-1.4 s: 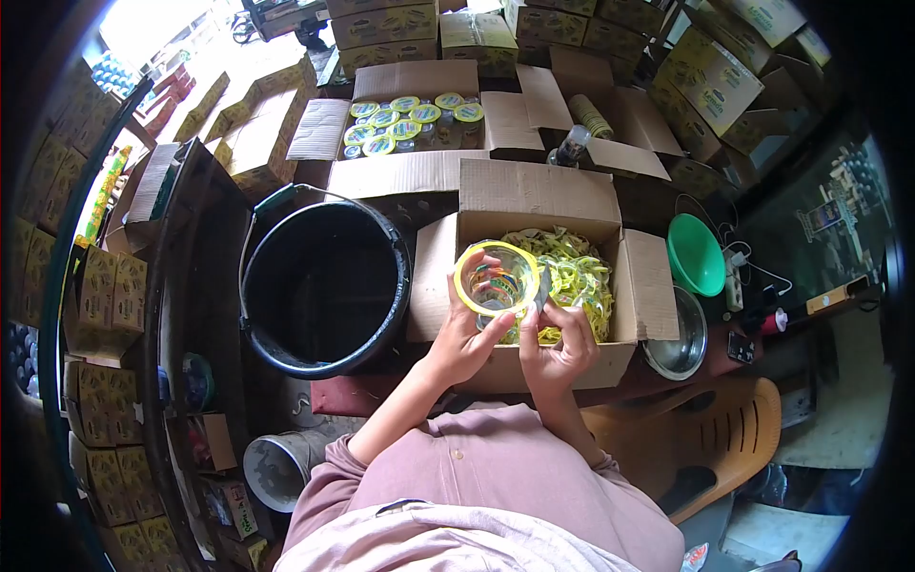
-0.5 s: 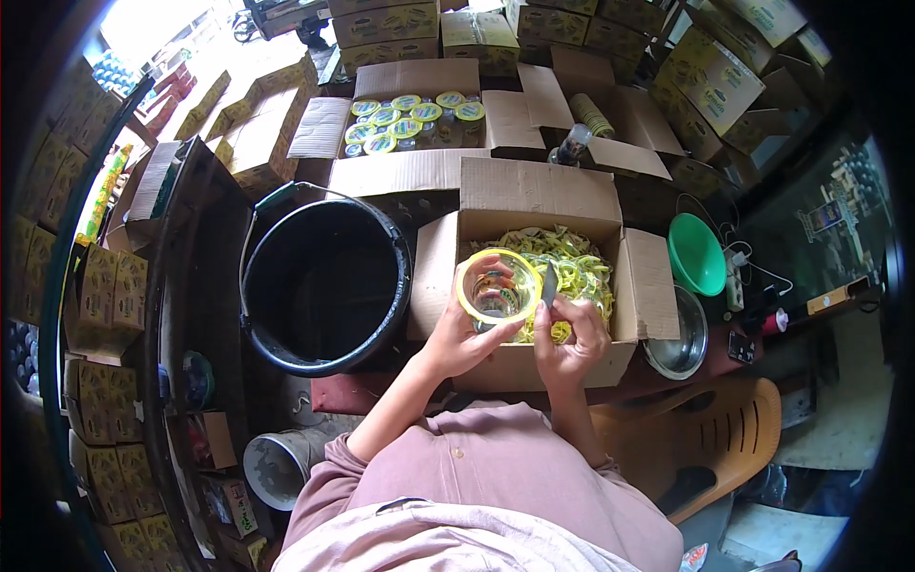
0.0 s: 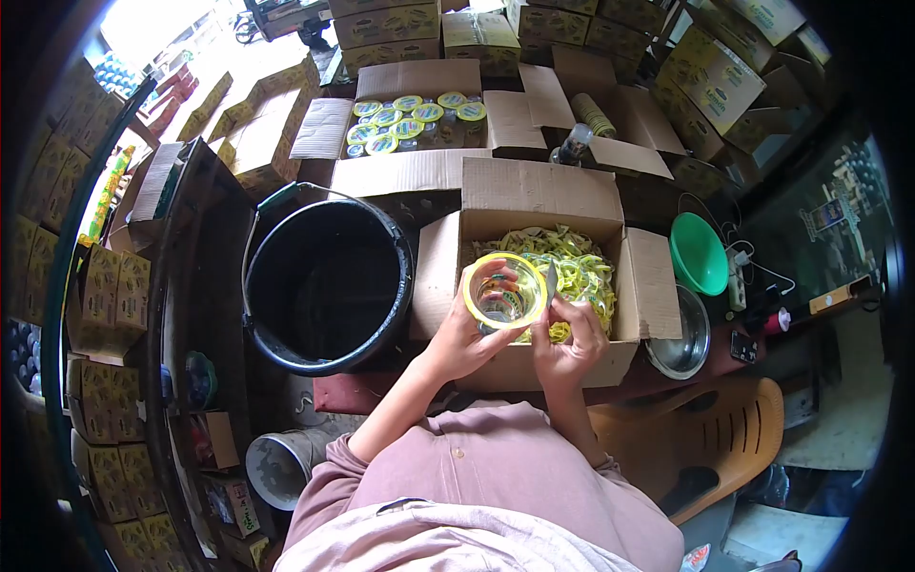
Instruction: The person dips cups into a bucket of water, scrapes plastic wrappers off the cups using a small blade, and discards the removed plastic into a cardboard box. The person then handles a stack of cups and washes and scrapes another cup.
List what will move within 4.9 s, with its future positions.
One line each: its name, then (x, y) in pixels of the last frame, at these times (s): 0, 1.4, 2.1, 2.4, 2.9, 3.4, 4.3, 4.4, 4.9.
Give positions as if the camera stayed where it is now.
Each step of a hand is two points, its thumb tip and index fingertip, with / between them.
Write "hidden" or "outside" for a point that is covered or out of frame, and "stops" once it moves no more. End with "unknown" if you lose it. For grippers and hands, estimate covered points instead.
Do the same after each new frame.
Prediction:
left hand: (519, 327)/(502, 263) (526, 330)/(503, 262) (521, 335)/(509, 267) (521, 355)/(513, 281) (517, 336)/(511, 276) (511, 326)/(510, 266) (517, 340)/(518, 279) (522, 333)/(518, 273) (519, 317)/(509, 266)

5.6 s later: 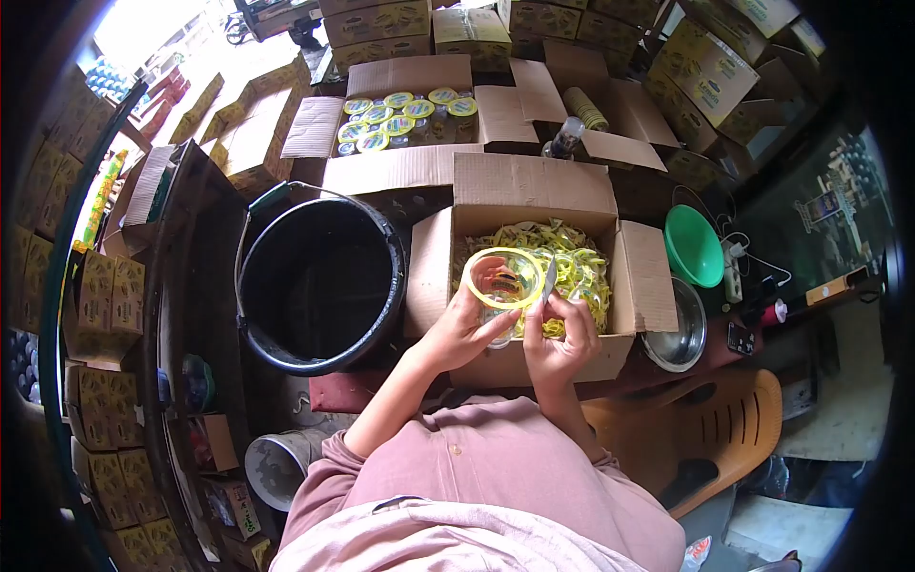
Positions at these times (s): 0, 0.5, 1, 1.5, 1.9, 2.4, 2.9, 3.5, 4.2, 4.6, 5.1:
left hand: (517, 316)/(500, 259) (517, 324)/(507, 265) (514, 322)/(504, 266) (522, 334)/(510, 266) (522, 343)/(512, 277) (519, 326)/(500, 262) (518, 339)/(510, 278) (524, 325)/(505, 264) (523, 332)/(516, 269) (522, 324)/(514, 263) (514, 327)/(511, 266)

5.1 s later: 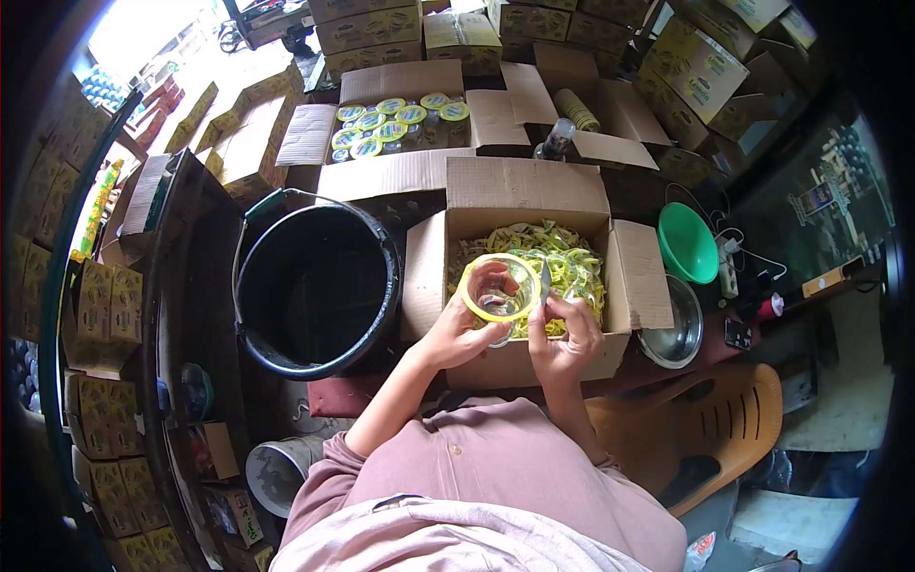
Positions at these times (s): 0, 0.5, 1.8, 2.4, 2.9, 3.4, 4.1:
small metal blade: (543, 282) (548, 279) (572, 266) (543, 283) stops
left hand: (508, 326)/(503, 266) (510, 338)/(512, 278) (504, 327)/(492, 271) (502, 317)/(487, 254) (508, 328)/(504, 283) (505, 328)/(509, 294) (499, 333)/(499, 272)
right hand: (538, 306)/(545, 293) (543, 305)/(550, 295) (563, 283)/(570, 275) (540, 305)/(549, 287) stops

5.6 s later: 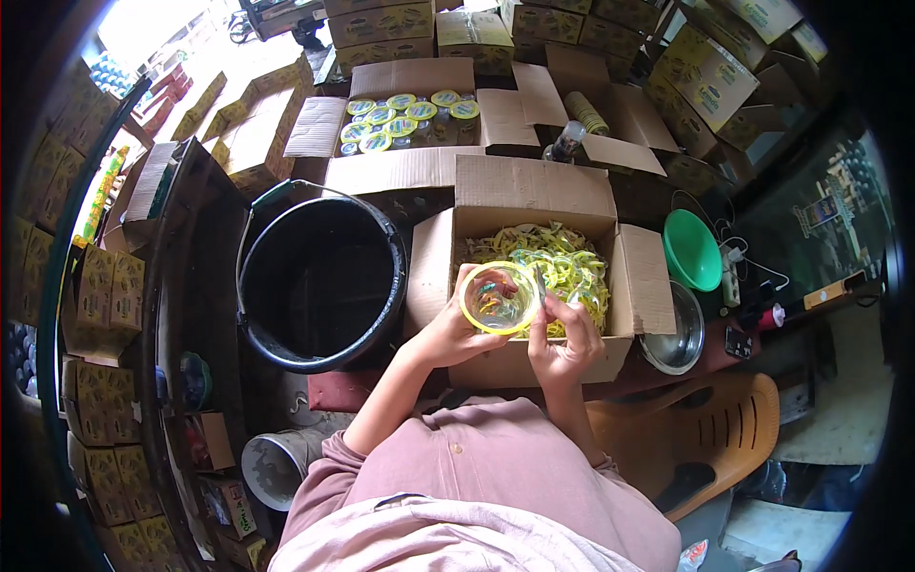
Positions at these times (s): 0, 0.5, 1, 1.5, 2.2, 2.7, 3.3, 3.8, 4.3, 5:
small metal blade: (540, 292) (552, 283) (550, 285) (541, 290) (549, 280) (549, 298) (621, 302) (574, 286) (551, 285) (530, 287)
left hand: (511, 337)/(509, 287) (516, 327)/(506, 262) (517, 331)/(508, 268) (507, 332)/(506, 273) (514, 332)/(513, 270) (514, 335)/(507, 271) (501, 339)/(491, 250) (518, 338)/(498, 255) (514, 344)/(500, 265) (497, 350)/(493, 275)
right hand: (540, 308)/(544, 295) (548, 306)/(556, 290) (547, 308)/(555, 293) (543, 306)/(546, 291) (547, 299)/(555, 281) (544, 315)/(554, 304) (618, 306)/(633, 293) (568, 306)/(580, 291) (545, 307)/(557, 289) (532, 307)/(538, 292)

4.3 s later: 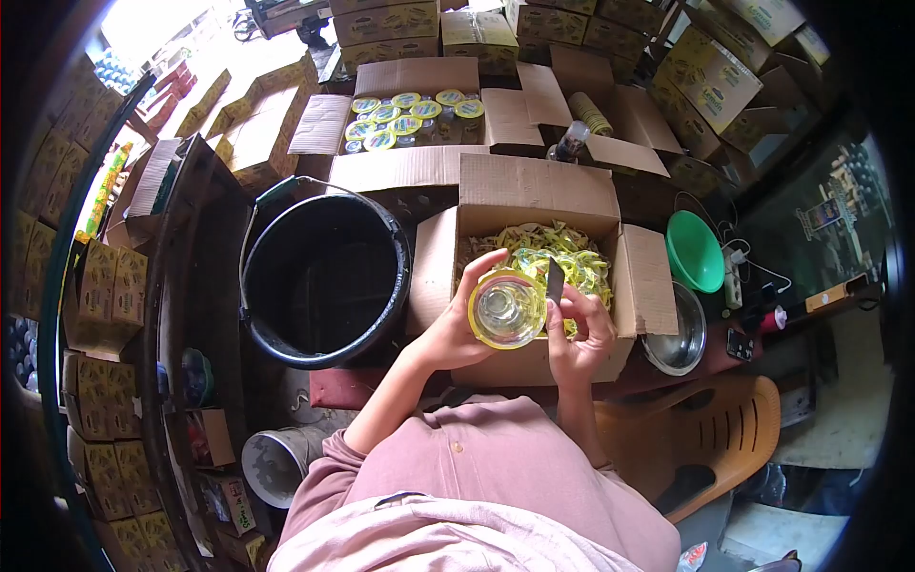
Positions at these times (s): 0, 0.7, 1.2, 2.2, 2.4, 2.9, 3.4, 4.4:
clear plastic cup with yellow rim: (506, 307) (490, 307) (490, 313) (495, 305) (490, 331) (461, 371) (423, 383) (290, 419)
small metal blade: (555, 283) (534, 284) (534, 293) (628, 327) (631, 331) (633, 333) stops
left hand: (517, 341)/(504, 262) (500, 347)/(497, 272) (505, 353)/(501, 280) (512, 346)/(502, 272) (505, 367)/(497, 294) (478, 414)/(462, 329) (440, 432)/(432, 342) (319, 454)/(278, 384)
right hand: (549, 305)/(561, 287) (535, 305)/(542, 289) (533, 313)/(540, 298) (626, 324)/(645, 317) (628, 325)/(646, 319) (630, 329)/(653, 319) (515, 363)/(519, 344) (341, 297)/(332, 283)

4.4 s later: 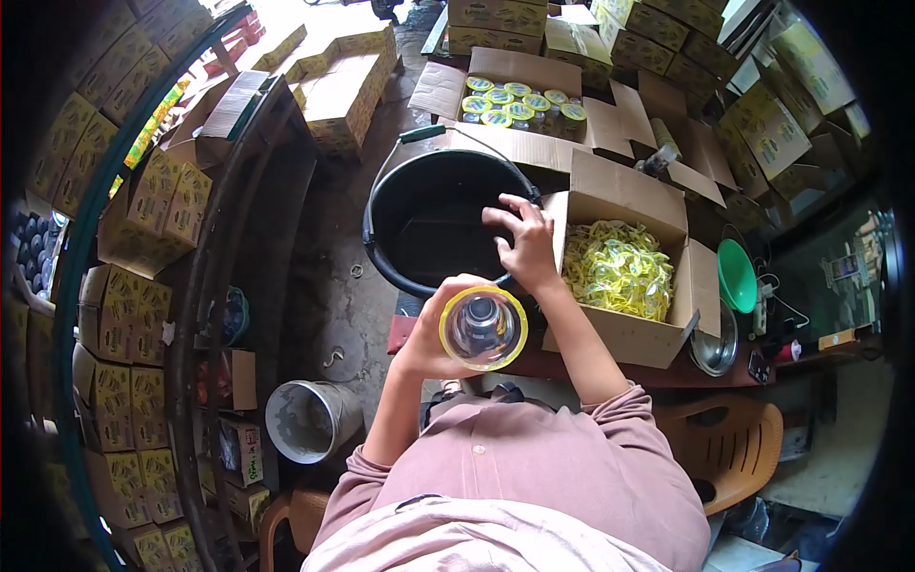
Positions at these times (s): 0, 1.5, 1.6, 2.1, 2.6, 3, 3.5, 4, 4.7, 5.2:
clear plastic cup with yellow rim: (482, 326) (532, 249) (562, 239) (715, 163) (666, 152) (659, 153) (660, 152) (749, 173) (721, 246) (718, 250)
stack of nested plastic cups: (656, 163) (656, 163) (656, 163) (656, 163) (656, 163) (657, 159) (657, 158) (717, 162) (679, 242) (674, 246)
left hand: (498, 366)/(486, 287) (436, 512)/(502, 441) (559, 561)/(592, 521) (727, 319)/(713, 283) (505, 236)/(493, 243) (505, 232)/(495, 242) (500, 235)/(492, 246) (503, 232)/(490, 226) (639, 251)/(635, 231) (626, 253)/(632, 249)
right hand: (497, 237)/(491, 223) (544, 287)/(559, 254) (587, 276)/(603, 249) (722, 171)/(734, 161) (664, 148)/(668, 135) (648, 159)/(662, 144) (646, 160)/(658, 151) (728, 159)/(730, 162) (704, 237)/(703, 237) (699, 238)/(699, 239)

